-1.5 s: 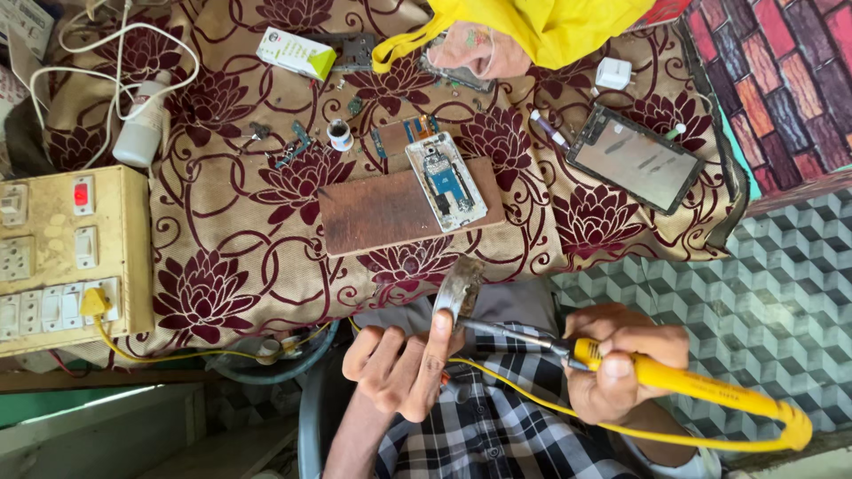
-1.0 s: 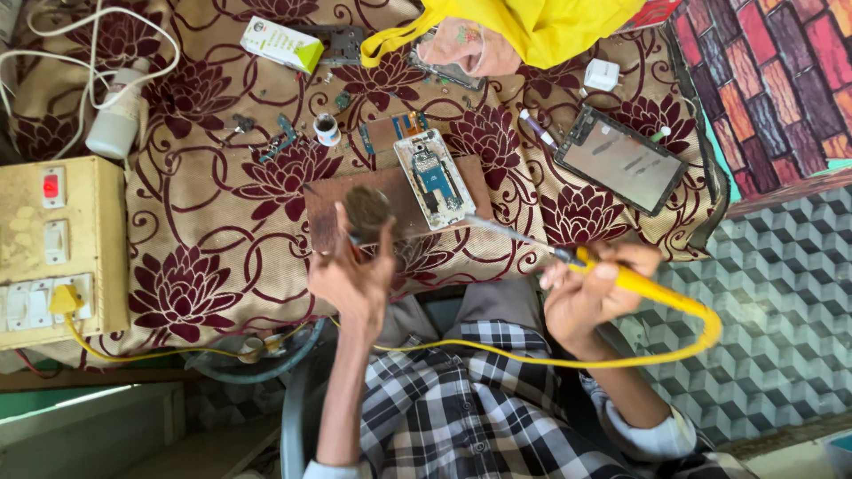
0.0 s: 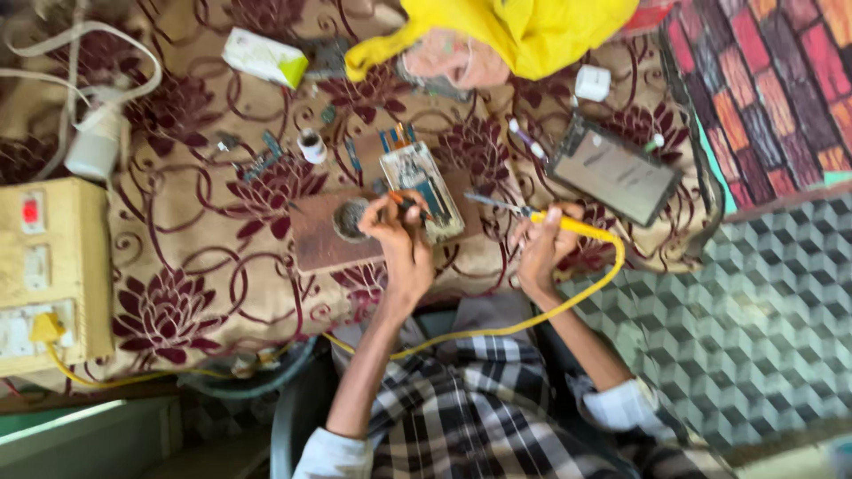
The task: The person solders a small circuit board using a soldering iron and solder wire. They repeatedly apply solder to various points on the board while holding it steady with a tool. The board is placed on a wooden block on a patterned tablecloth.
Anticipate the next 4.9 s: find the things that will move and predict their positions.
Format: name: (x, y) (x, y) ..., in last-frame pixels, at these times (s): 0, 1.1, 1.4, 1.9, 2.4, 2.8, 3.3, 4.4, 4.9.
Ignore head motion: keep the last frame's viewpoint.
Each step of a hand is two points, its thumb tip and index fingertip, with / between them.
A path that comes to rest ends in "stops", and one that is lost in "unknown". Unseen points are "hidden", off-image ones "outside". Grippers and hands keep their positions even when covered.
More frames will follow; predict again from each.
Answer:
yellow soldering iron: (543, 217) (533, 219) (520, 219) stops
orange screwdriver with grey cap: (403, 206) (423, 205) (413, 208) (413, 211) (413, 211) (412, 211) (420, 213) stops
left hand: (411, 204)/(390, 193) (420, 227)/(402, 168) (412, 228)/(380, 172) (411, 224)/(392, 180) (411, 218)/(398, 185) (409, 230)/(390, 180) (415, 225)/(403, 181) (418, 227)/(417, 187) (418, 227)/(417, 189)
right hand: (555, 208)/(550, 212) (540, 203)/(539, 215) (533, 203)/(531, 214) (526, 208)/(528, 220) stops

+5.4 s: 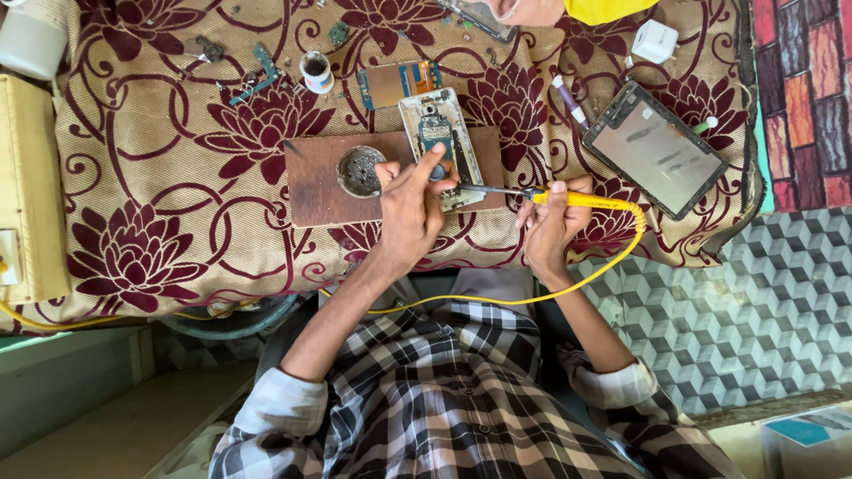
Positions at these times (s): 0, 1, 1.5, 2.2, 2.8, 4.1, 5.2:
yellow soldering iron: (543, 197) (543, 194) (547, 201) (557, 218) (564, 361) (599, 428) (554, 183)
small round metal flux tin: (361, 172) (361, 172) (361, 172) (357, 175) (444, 278) (457, 334) (363, 197)
orange screwdriver with grey cap: (439, 177) (417, 122) (413, 137) hidden hidden hidden (349, 185)
left hand: (428, 183)/(434, 146) (419, 148)/(421, 113) (417, 166)/(419, 140) (383, 195)/(328, 159) (456, 304)/(398, 255) (452, 335)/(425, 325) (349, 160)/(324, 148)
right hand: (561, 184)/(557, 194) (553, 178)/(550, 197) (557, 183)/(557, 197) (575, 216)/(570, 211) (568, 384)/(602, 357) (591, 433)/(635, 420) (572, 180)/(556, 171)

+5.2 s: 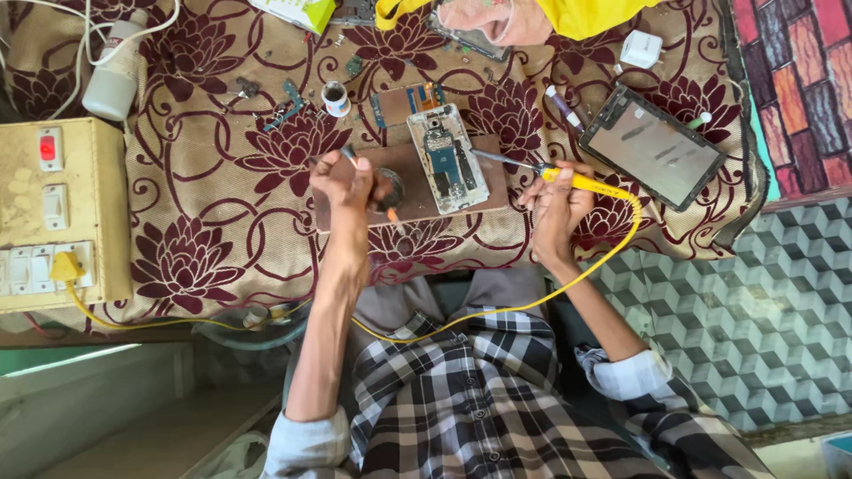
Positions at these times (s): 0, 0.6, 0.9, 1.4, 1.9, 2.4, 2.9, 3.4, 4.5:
orange screwdriver with grey cap: (370, 184) (397, 142) (412, 150) (379, 164) (415, 117) (411, 124) (415, 117) stops
left hand: (369, 160)/(348, 154) (409, 139)/(408, 131) (417, 151)/(423, 144) (385, 161)/(390, 143) (415, 140)/(424, 118) (412, 139)/(419, 119) (414, 140)/(422, 120) (414, 145)/(426, 119) (414, 137)/(424, 113)
right hand: (569, 170)/(555, 165) (573, 172)/(558, 172) (574, 171)/(558, 172) (578, 170)/(563, 171) (574, 174)/(562, 181) stops

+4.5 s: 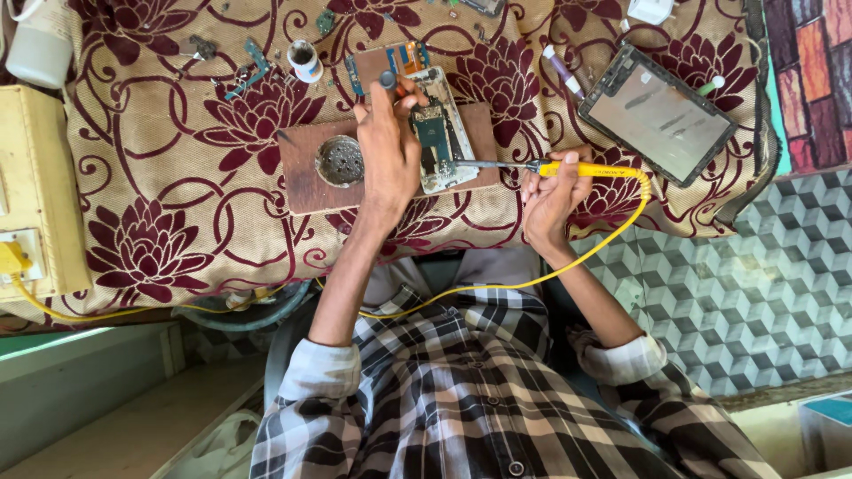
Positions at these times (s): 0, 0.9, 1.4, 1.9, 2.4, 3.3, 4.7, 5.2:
orange screwdriver with grey cap: (397, 92) (439, 120) (420, 105) (417, 105) (420, 103) (417, 100) (423, 97) (426, 96)
left hand: (395, 116)/(405, 89) (415, 147)/(432, 120) (403, 137)/(417, 115) (405, 131)/(418, 111) (404, 127)/(417, 109) (404, 121)/(414, 102) (405, 117)/(418, 105) (408, 116)/(420, 110)
right hand: (576, 157)/(558, 160) (559, 156)/(549, 164) (560, 156)/(547, 163) (557, 156)/(547, 164) (554, 157)/(546, 163) (562, 154)/(550, 160) (571, 151)/(560, 161) (562, 150)/(552, 158)

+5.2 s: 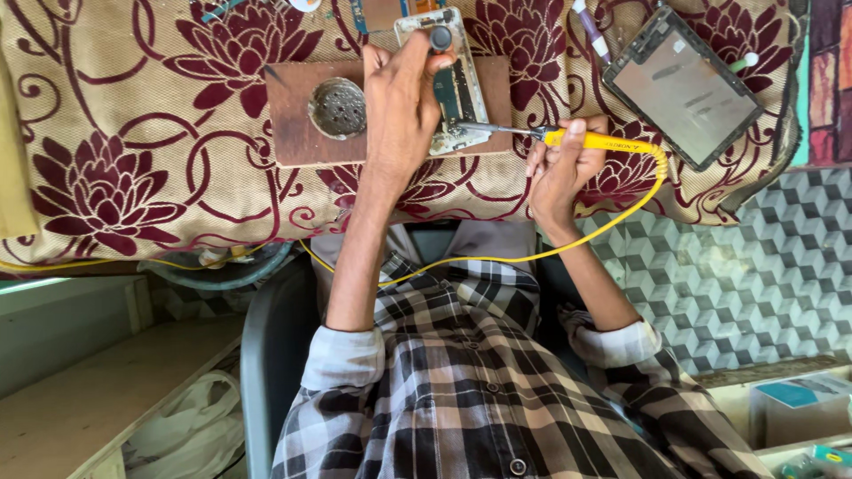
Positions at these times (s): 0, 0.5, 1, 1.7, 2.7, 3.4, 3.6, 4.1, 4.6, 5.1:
left hand: (417, 69)/(433, 63) (416, 70)/(432, 58) (419, 72)/(433, 61) (416, 66)/(432, 59) (418, 64)/(434, 62) (420, 63)/(434, 61) (420, 62)/(435, 60) (421, 66)/(434, 61) (423, 69)/(436, 57) (430, 64)/(446, 26)

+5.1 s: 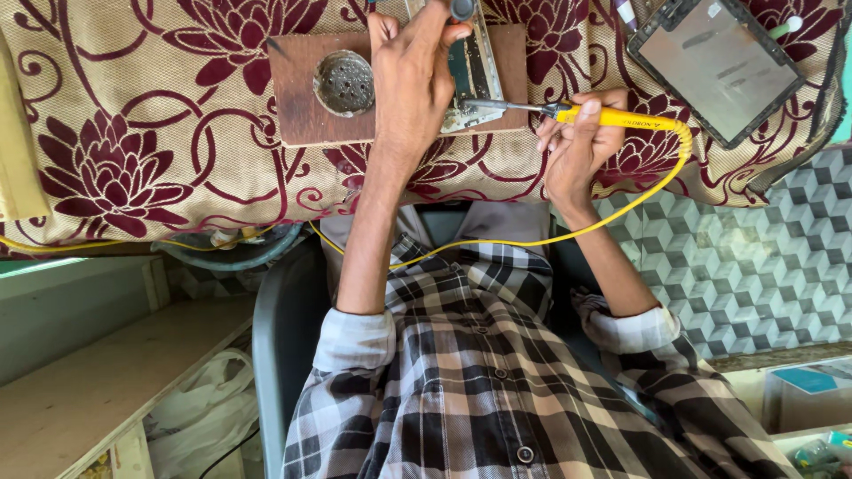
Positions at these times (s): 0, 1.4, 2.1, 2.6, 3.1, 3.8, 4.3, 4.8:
yellow soldering iron: (570, 114) (566, 108) (571, 61) (568, 66) (568, 35) (578, 29) (585, 43) (589, 91)
orange screwdriver with grey cap: (461, 15) (468, 23) (456, 13) (459, 8) outside (454, 14) hidden hidden
left hand: (438, 37)/outside (442, 35)/(456, 27) (432, 35)/(449, 12) (435, 31)/(449, 14) (434, 20)/(444, 15) (444, 30)/outside (444, 25)/outside (444, 32)/(452, 6)
right hand: (596, 105)/(580, 105) (590, 92)/(577, 99) (556, 38)/(570, 66) (560, 35)/(571, 64) (551, 26)/(563, 45) outside/(576, 16) (597, 11)/(589, 29) (624, 70)/(602, 81)

